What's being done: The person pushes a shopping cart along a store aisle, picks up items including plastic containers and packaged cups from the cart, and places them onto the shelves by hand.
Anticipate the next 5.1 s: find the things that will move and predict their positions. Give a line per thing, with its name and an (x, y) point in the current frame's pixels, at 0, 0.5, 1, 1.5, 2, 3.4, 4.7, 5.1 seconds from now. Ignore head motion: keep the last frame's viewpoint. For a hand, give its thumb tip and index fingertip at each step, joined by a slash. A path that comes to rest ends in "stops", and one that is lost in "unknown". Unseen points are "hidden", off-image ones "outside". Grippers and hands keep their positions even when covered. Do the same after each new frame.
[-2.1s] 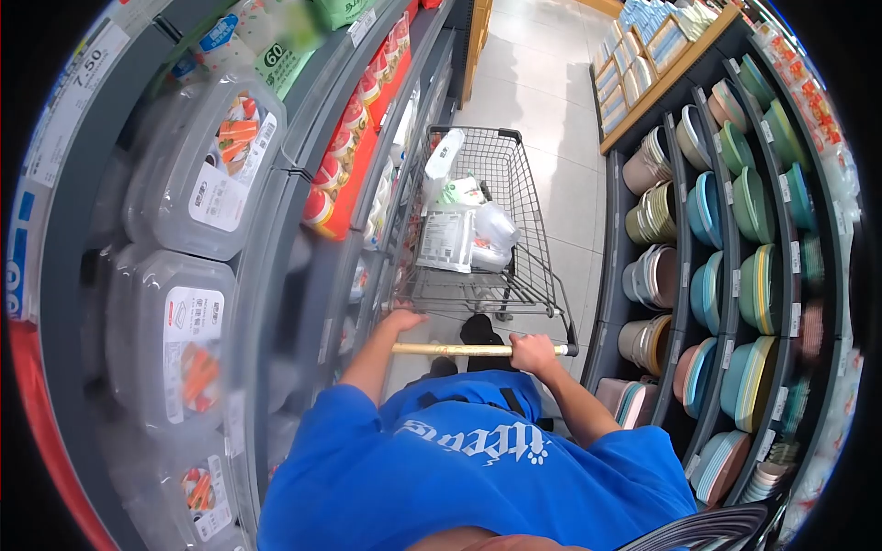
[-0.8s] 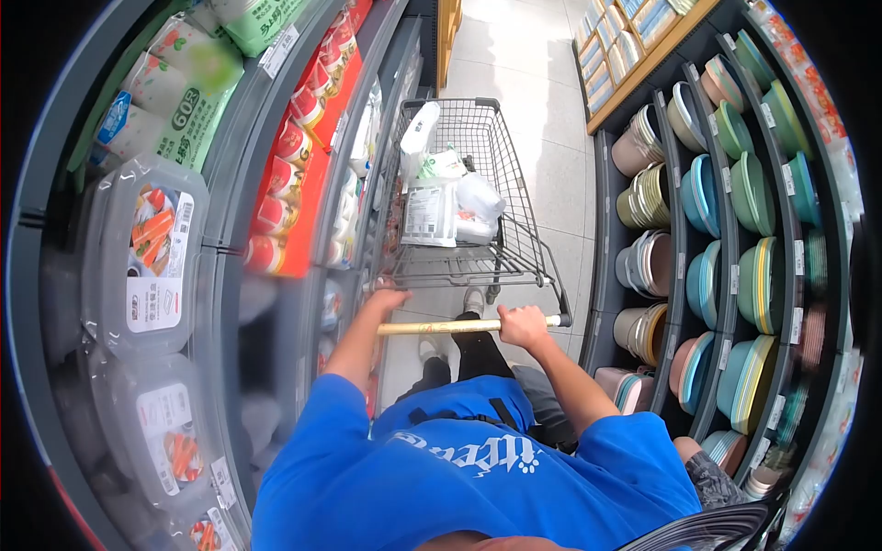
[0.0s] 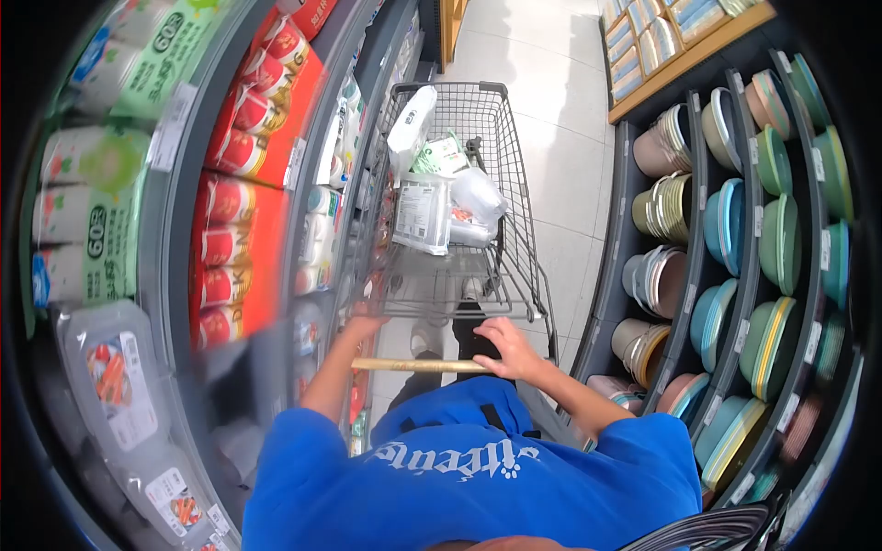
wire shopping cart: (458, 220) (459, 213) (452, 203) (450, 211) (385, 317) (416, 257) (437, 239) (422, 257)
stack of round clear plastic containers: (478, 194) (471, 192) (476, 196) (458, 228) (386, 362) hidden hidden hidden
left hand: (388, 320)/(377, 303) (384, 327)/(368, 306) (385, 319)/(373, 302) (391, 326)/(378, 319) (326, 423)/(356, 394) (231, 424)/(237, 404) (334, 386)/(313, 367) (361, 354)/(331, 333)
right hand: (477, 356)/(478, 329) (478, 209)/(496, 182) (474, 215)/(497, 182) (471, 251)/(479, 237) (426, 420)/(406, 353) (484, 323)/(492, 319) (549, 333)/(570, 313) (522, 334)/(539, 304)

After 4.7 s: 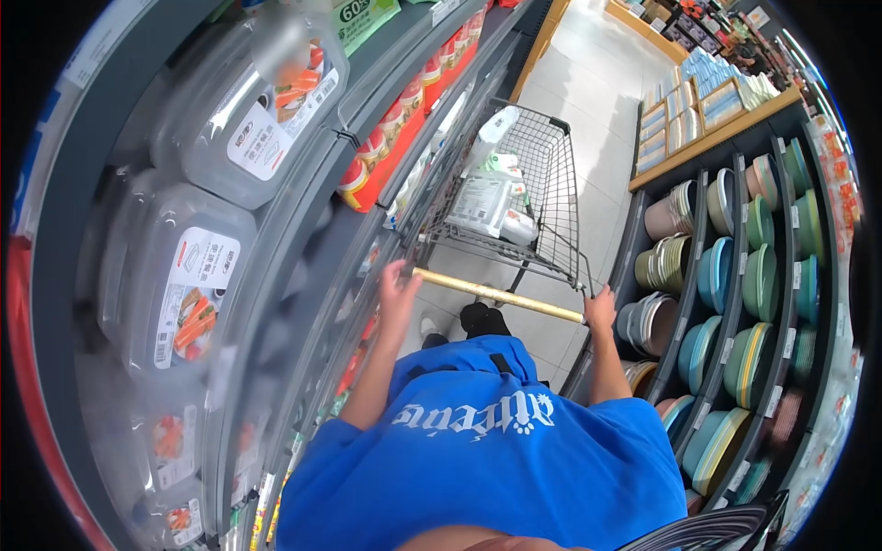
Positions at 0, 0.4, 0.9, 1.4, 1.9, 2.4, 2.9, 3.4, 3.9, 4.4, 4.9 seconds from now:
wire shopping cart: (515, 204) (516, 202) (522, 201) (539, 188) (556, 183) (568, 176) (572, 161) (569, 156) (566, 152) (567, 142) (570, 125)
left hand: (418, 278)/(398, 258) (436, 270)/(414, 243) (469, 259)/(454, 225) (481, 243)/(469, 218) (500, 217)/(478, 207) (516, 215)/(497, 203) (508, 196)/(499, 193) (514, 196)/(509, 190) (513, 192)/(504, 191) (518, 175)/(506, 176) (518, 146)/(508, 149)
right hand: (587, 298)/(605, 285) (568, 292)/(586, 269) (541, 288)/(555, 277) (558, 268)/(566, 266) (580, 252)/(586, 248) (583, 254)/(591, 247) (588, 237)/(596, 225) (587, 231)/(603, 212) (585, 227)/(593, 218) (583, 215)/(594, 208) (585, 191)/(588, 187)

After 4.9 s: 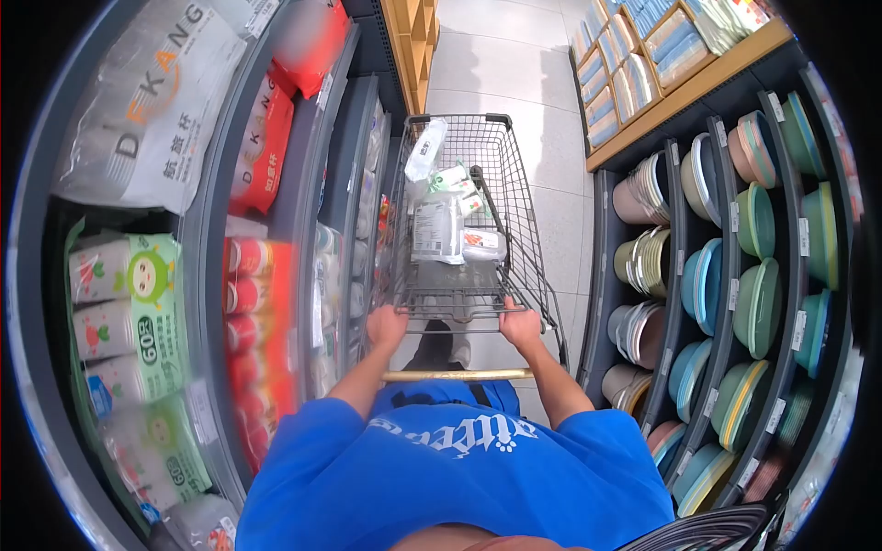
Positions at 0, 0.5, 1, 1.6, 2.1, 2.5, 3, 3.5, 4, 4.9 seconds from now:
wire shopping cart: (462, 234) (450, 194) (440, 165) (443, 166) (446, 169) (455, 171) (465, 159) (458, 170) (468, 170) (482, 190)
pack of clear plastic cups: (438, 230) (438, 230) (438, 230) (438, 230) (438, 230) (438, 230) (438, 230) (438, 230) (425, 173) (424, 117)
left hand: (403, 310)/(394, 314) (389, 272)/(383, 273) (385, 242)/(379, 240) (385, 242)/(380, 242) (382, 243)/(373, 230) (383, 245)/(375, 227) (388, 237)/(388, 231) (445, 191)/(430, 179) (455, 196)/(444, 180) (399, 158)/(384, 148)
right hand: (504, 315)/(508, 303) (495, 273)/(498, 267) (492, 239)/(495, 234) (492, 238)/(495, 233) (488, 238)/(492, 232) (493, 240)/(497, 229) (549, 253)/(553, 239) (552, 230)/(554, 242) (564, 221)/(566, 233) (566, 217)/(569, 228)

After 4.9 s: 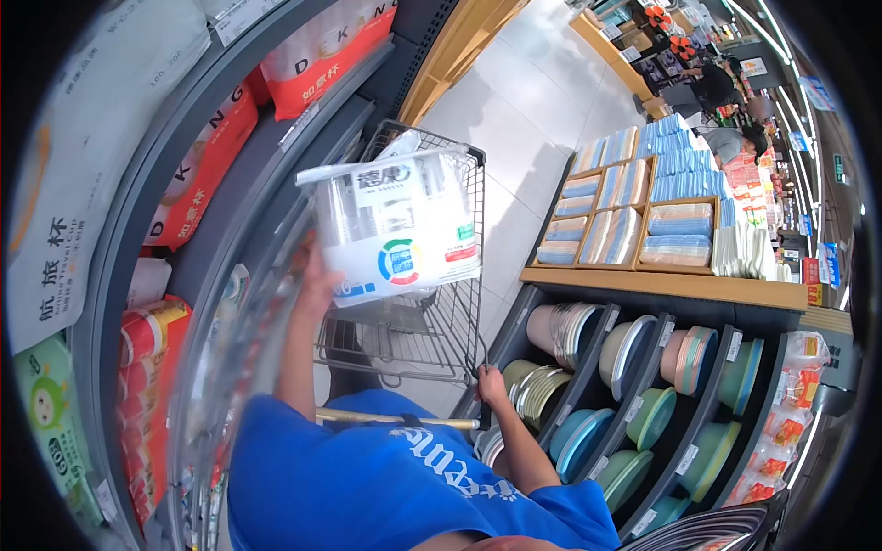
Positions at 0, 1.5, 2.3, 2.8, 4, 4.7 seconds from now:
wire shopping cart: (413, 296) (404, 270) (407, 268) (406, 269) (399, 281) (406, 334)
pack of clear plastic cups: (395, 227) (325, 142) (352, 112) (347, 118) (337, 123) (337, 123)
left hand: (342, 271)/(333, 236) (299, 172)/(279, 180) (317, 151)/(310, 157) (319, 135)/(304, 136) (343, 343)/(330, 327) (339, 386)/(320, 358)
right hand: (480, 366)/(478, 374) (476, 374)/(471, 377) (474, 375)/(469, 375) (472, 376)/(467, 375) (474, 372)/(477, 369) (450, 422)/(458, 416)

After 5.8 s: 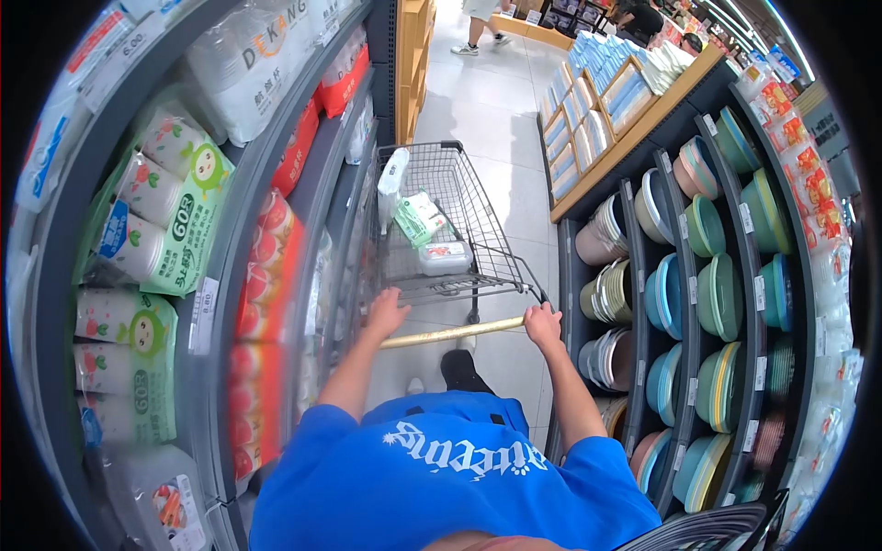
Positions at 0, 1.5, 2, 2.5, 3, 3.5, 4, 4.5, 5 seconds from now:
wire shopping cart: (441, 237) (448, 347) (463, 389) (472, 406) (466, 420) (449, 452) (423, 481) (411, 484) (408, 484)
left hand: (408, 309)/(399, 293) (390, 411)/(376, 394) (405, 451)/(399, 447) (414, 457)/(395, 454) (411, 474)/(394, 468) (394, 497)/(385, 488) (380, 515)/(373, 508) (367, 519)/(361, 511) (373, 530)/(362, 517)
right hand: (529, 310)/(534, 317) (508, 426)/(517, 408) (523, 443)/(533, 439) (523, 449)/(532, 449) (521, 460)/(529, 461) (508, 505)/(511, 505) (482, 532)/(486, 532) (458, 536)/(473, 524) (457, 523)/(465, 521)

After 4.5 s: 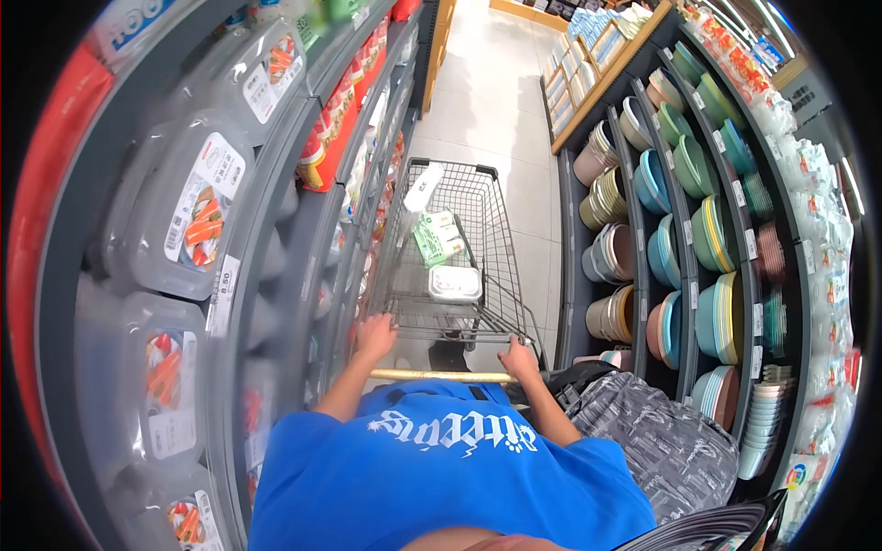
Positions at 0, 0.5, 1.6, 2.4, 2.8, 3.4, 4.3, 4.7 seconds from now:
wire shopping cart: (452, 264) (449, 266) (450, 260) (451, 247) (458, 233) (471, 215) (483, 196) (478, 190)
left hand: (395, 328)/(389, 319) (403, 335)/(391, 321) (397, 322)/(388, 314) (415, 334)/(400, 318) (420, 308)/(416, 302) (428, 284)/(421, 282) (451, 261)/(444, 263) (447, 261)/(443, 259)
right hand: (502, 353)/(515, 340) (496, 347)/(504, 349) (488, 337)/(499, 312) (474, 341)/(486, 321) (482, 320)/(484, 305) (496, 295)/(496, 291) (523, 267)/(519, 263) (524, 257)/(517, 255)

